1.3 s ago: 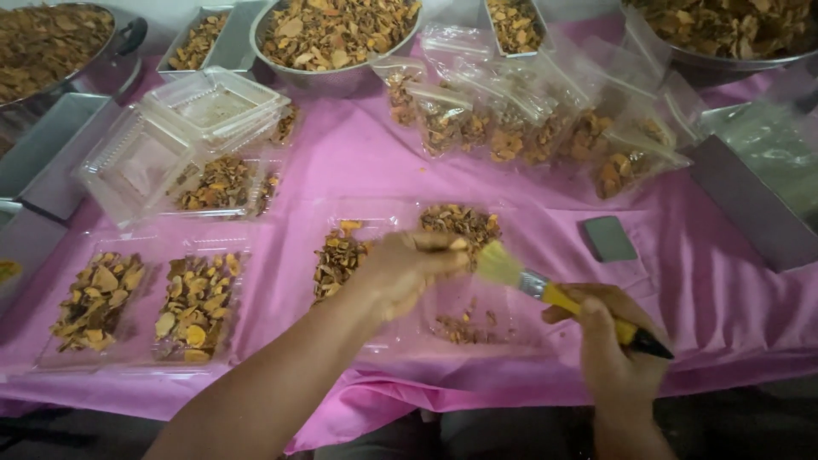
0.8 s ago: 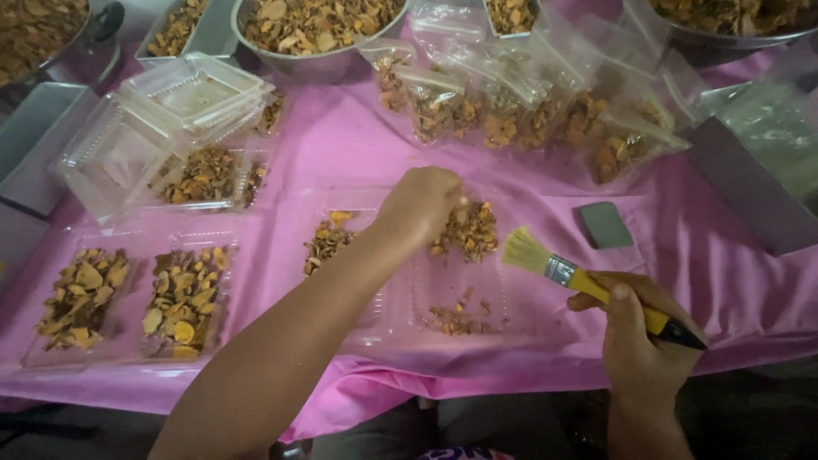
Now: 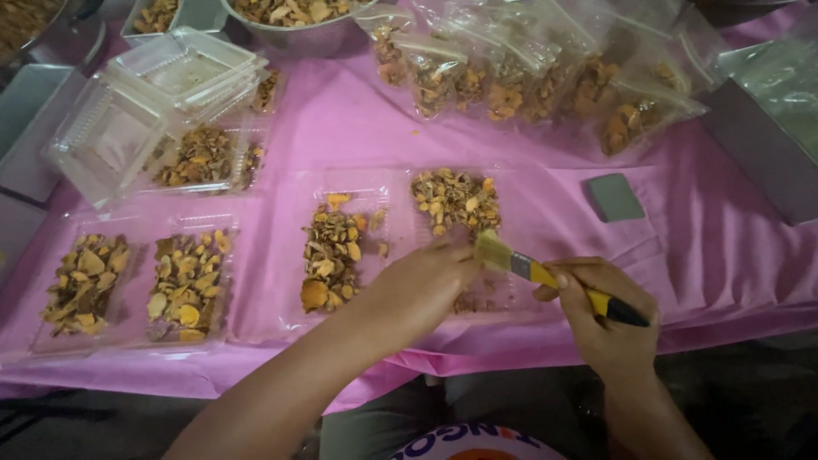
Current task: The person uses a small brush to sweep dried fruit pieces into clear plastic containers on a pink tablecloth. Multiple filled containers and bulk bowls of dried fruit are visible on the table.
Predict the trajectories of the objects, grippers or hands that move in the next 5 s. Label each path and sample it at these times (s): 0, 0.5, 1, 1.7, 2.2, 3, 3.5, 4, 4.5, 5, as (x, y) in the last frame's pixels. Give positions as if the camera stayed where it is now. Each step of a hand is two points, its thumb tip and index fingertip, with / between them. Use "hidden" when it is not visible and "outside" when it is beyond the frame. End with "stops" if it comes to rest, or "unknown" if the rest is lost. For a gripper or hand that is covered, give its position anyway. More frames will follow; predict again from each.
yellow and black handled brush: (557, 279) (557, 275) (555, 278) (556, 277) (550, 279) (551, 275) (555, 269) (559, 259) (564, 257) (547, 237)
pinch of dried fruit bits: (468, 303) (484, 294) (470, 302) hidden hidden hidden hidden (445, 187) (430, 164) hidden
left hand: (458, 290)/(491, 284) (484, 315)/(493, 307) (462, 324)/(487, 317) (428, 308)/(440, 317) (447, 307)/(433, 322) (434, 308)/(430, 323) (452, 297)/(445, 314) (453, 182)/(455, 171) (402, 194)/(440, 138) (376, 372)/(405, 344)
right hand: (559, 277)/(549, 268) (561, 273)/(554, 268) (561, 277)/(551, 271) (559, 276)/(550, 269) (556, 278)/(547, 274) (559, 277)/(552, 275) (560, 271)/(552, 261) (572, 256)/(555, 246) (571, 253)/(558, 242) (544, 221)/(526, 225)

